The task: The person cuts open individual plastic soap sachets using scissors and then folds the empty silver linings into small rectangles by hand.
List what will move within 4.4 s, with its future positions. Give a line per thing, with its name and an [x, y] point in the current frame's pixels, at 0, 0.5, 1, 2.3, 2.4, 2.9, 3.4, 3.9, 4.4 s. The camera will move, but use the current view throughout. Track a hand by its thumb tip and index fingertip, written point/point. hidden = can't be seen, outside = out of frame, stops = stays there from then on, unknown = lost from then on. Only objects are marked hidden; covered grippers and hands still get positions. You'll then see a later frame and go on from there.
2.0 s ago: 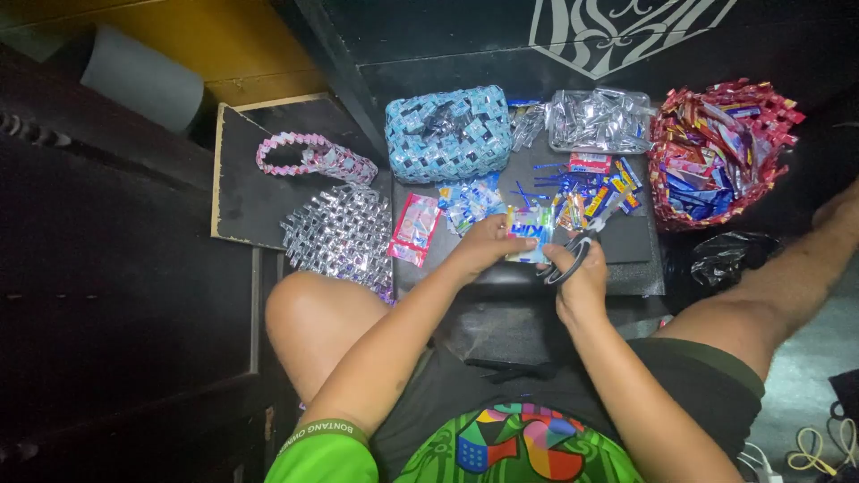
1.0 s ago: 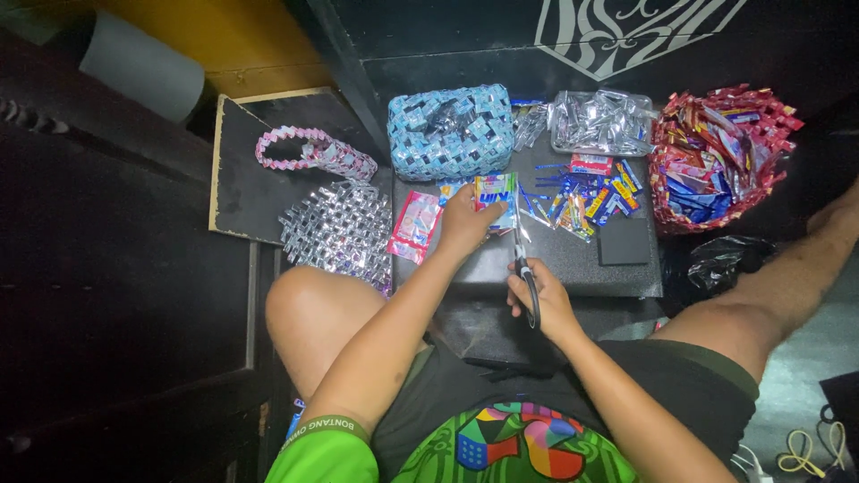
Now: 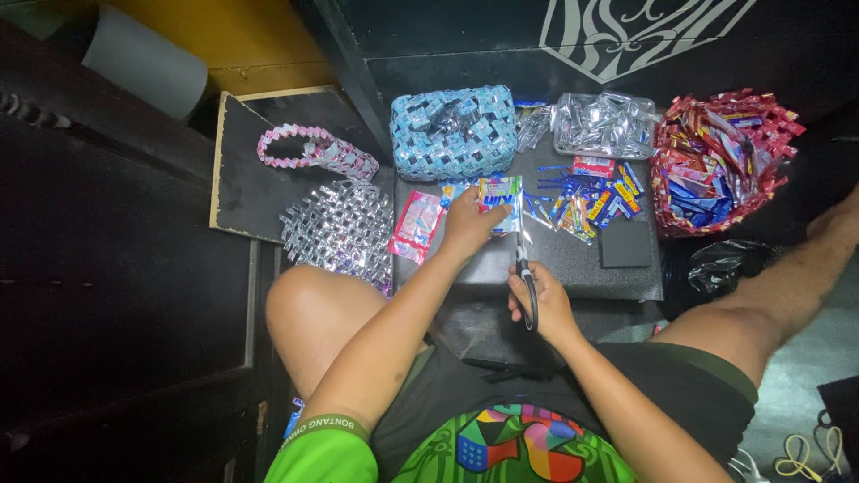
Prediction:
black-handled scissors: [523, 264] [524, 264] [531, 258] [584, 189] [584, 194] [584, 195] [658, 178] [638, 204] [557, 229]
blue and green Klin sachet: [501, 203] [505, 207] [512, 216] [520, 202] [526, 203] [528, 215] [608, 182] stops
pink sachet with pale back: [416, 225] [416, 225] [416, 225] [416, 225] [416, 225] [416, 225] [426, 206] [420, 214] [408, 199]
left hand: [506, 208]/[494, 199] [511, 215]/[501, 204] [517, 224]/[507, 212] [517, 209]/[517, 200] [519, 212]/[521, 199] [529, 235]/[523, 200] [441, 218]/[433, 206] [413, 227]/[390, 208] [393, 210]/[387, 204]
right hand: [511, 277]/[511, 273] [513, 277]/[512, 274] [519, 268]/[518, 269] [553, 199]/[579, 194] [566, 194]/[578, 191] [542, 220]/[573, 202] [618, 189]/[648, 184] [606, 225]/[637, 215] [544, 249]/[570, 234]

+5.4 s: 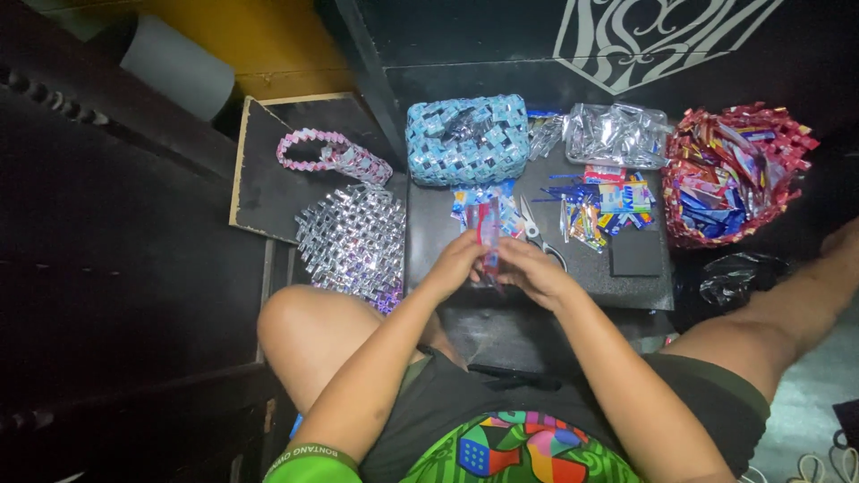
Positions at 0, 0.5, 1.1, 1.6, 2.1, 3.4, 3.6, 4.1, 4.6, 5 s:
black-handled scissors: [536, 237] [536, 237] [536, 237] [536, 237] [536, 237] [648, 188] [723, 165] [633, 199] [579, 232] [584, 230]
pink Klin sachet: [493, 239] [490, 257] [577, 215] [546, 219] [494, 211] [546, 253] [570, 217] [515, 190] [503, 187] [509, 192]
pink sachet with pale back: [483, 236] [482, 259] [418, 193] [443, 248] stops
left hand: [487, 245]/[491, 244] [478, 240]/[484, 250] [399, 195]/[406, 197] [446, 220]/[423, 224] [488, 226]/[479, 206] [520, 254]/[523, 239] [514, 217]/[520, 209] [535, 201]/[528, 205] [531, 193]/[513, 193] [535, 205]/[518, 202]
right hand: [498, 247]/[490, 243] [492, 250]/[496, 230] [576, 218]/[585, 224] [546, 231]/[549, 233] [551, 243]/[552, 229] [582, 243]/[607, 211] [602, 214]/[635, 202] [586, 224]/[579, 235] [549, 266]/[545, 256] [551, 263]/[546, 256]

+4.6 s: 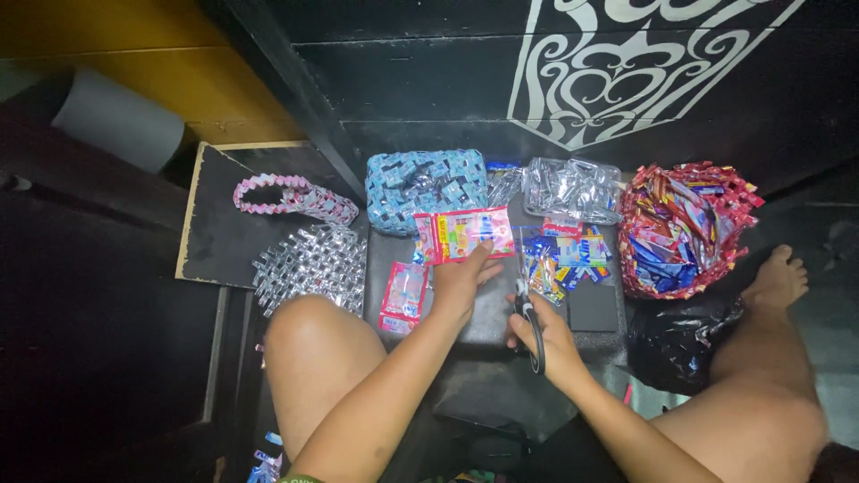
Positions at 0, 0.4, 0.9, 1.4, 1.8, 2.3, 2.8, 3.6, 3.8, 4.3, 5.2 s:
black-handled scissors: [525, 302] [526, 300] [525, 300] [523, 299] [530, 296] [577, 268] [627, 258] [519, 313] [526, 316] [516, 321] [524, 306]
pink Klin sachet: [466, 235] [472, 238] [473, 239] [472, 240] [484, 247] [514, 256] [551, 260] [485, 235] [475, 229] [473, 230] [497, 248]
left hand: [492, 242]/[476, 239] [496, 252]/[481, 247] [496, 254]/[482, 249] [495, 254]/[483, 250] [506, 265]/[491, 259] [513, 278]/[514, 273] [522, 265]/[518, 258] [487, 246]/[471, 240] [475, 237]/[459, 234] [469, 246]/[462, 239] [494, 257]/[479, 250]
right hand: [511, 313]/[508, 301] [512, 311]/[509, 302] [509, 312]/[508, 302] [506, 312]/[507, 305] [513, 306]/[514, 300] [541, 276]/[558, 269] [575, 267]/[597, 256] [498, 332]/[503, 316] [506, 331]/[509, 318] [498, 345]/[501, 318] [504, 322]/[504, 311]

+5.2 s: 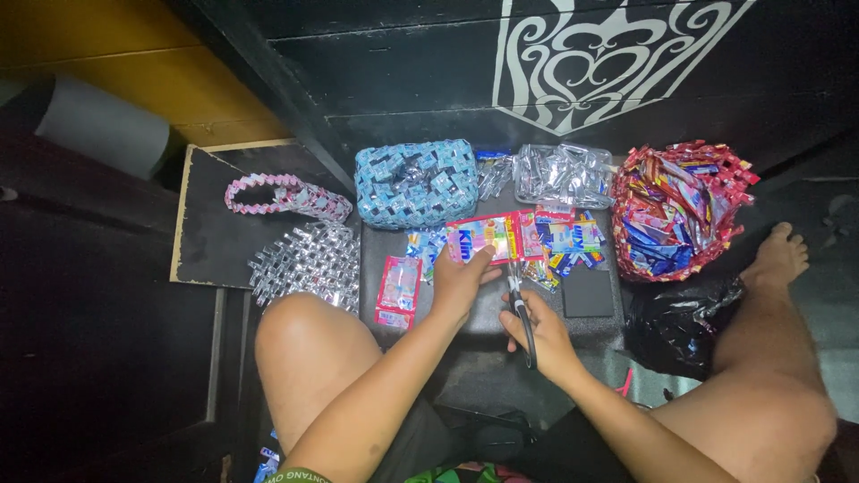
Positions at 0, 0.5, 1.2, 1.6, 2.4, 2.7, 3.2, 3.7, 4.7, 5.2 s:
black-handled scissors: [517, 295] [518, 295] [527, 291] [534, 287] [554, 257] [514, 295] [501, 297] stops
pink Klin sachet: [493, 237] [495, 238] [500, 248] [496, 250] [502, 258] [457, 233] [462, 234] [462, 234] [463, 234] [471, 240]
left hand: [490, 247]/[475, 241] [492, 248]/[477, 240] [506, 259]/[491, 251] [504, 259]/[490, 249] [511, 278]/[504, 267] [472, 246]/[458, 238] [477, 249]/[460, 239] [478, 249]/[461, 239] [476, 247]/[462, 237] [489, 254]/[477, 242]
right hand: [502, 313]/[503, 301] [505, 311]/[504, 302] [512, 304]/[513, 299] [518, 297]/[525, 295] [522, 275]/[542, 257] [497, 309]/[501, 303] [492, 315]/[490, 307] stops

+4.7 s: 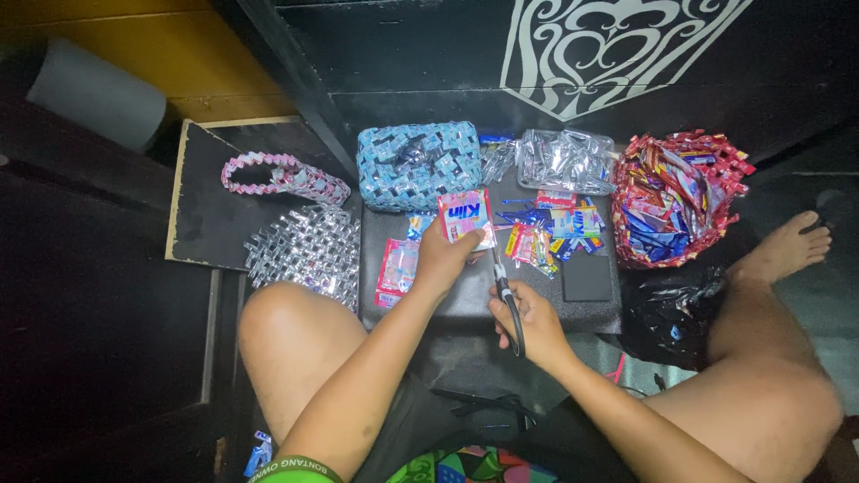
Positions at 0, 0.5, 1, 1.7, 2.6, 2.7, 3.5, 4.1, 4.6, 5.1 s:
black-handled scissors: [502, 283] [506, 282] [509, 280] [531, 269] [511, 281] [511, 281] [528, 278] [574, 244] [529, 273] [506, 279]
pink Klin sachet: [466, 219] [474, 225] [480, 231] [484, 236] [485, 238] [484, 239] [486, 239] [522, 257] [478, 221] [468, 216]
left hand: [480, 233]/[464, 222] [493, 240]/[480, 228] [496, 246]/[484, 234] [499, 251]/[492, 242] [498, 247]/[491, 246] [500, 245]/[493, 244] [498, 249]/[491, 242] [504, 260]/[504, 253] [490, 237]/[482, 227] [478, 231]/[470, 225]
right hand: [492, 301]/[492, 294] [496, 297]/[495, 291] [496, 295]/[496, 292] [517, 280]/[517, 278] [498, 293]/[500, 289] [497, 293]/[499, 290] [510, 283]/[516, 282] [541, 266]/[563, 245] [508, 282]/[519, 268] [492, 297]/[494, 286]

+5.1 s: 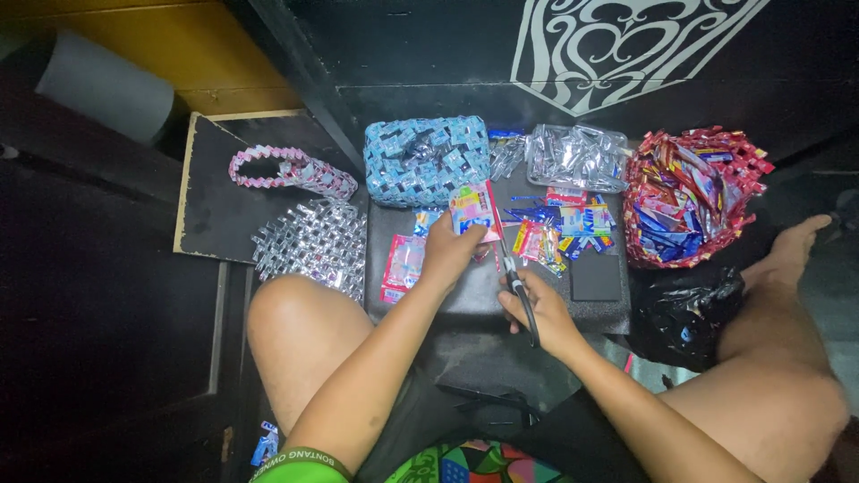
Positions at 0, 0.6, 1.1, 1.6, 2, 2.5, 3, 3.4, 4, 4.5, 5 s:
black-handled scissors: [513, 276] [512, 276] [511, 277] [509, 277] [511, 276] [513, 276] [513, 276] [514, 275] [531, 257] [507, 226] [546, 214]
pink Klin sachet: [475, 212] [476, 212] [475, 214] [475, 214] [482, 221] [487, 226] [489, 228] [490, 229] [460, 201] stops
left hand: [485, 227]/[477, 221] [485, 229]/[478, 227] [485, 228]/[479, 226] [488, 231]/[480, 228] [490, 236]/[484, 231] [492, 242]/[488, 237] [495, 245]/[492, 240] [496, 246]/[493, 242] [465, 210]/[462, 221] [465, 204]/[465, 207] [464, 209]/[458, 209]
right hand: [498, 294]/[500, 283] [498, 293]/[500, 284] [498, 293]/[499, 286] [497, 294]/[500, 288] [498, 292]/[501, 288] [501, 291]/[502, 286] [501, 290]/[503, 288] [500, 290]/[503, 286] [511, 275]/[532, 264] [494, 259]/[510, 225] [533, 233]/[556, 215]

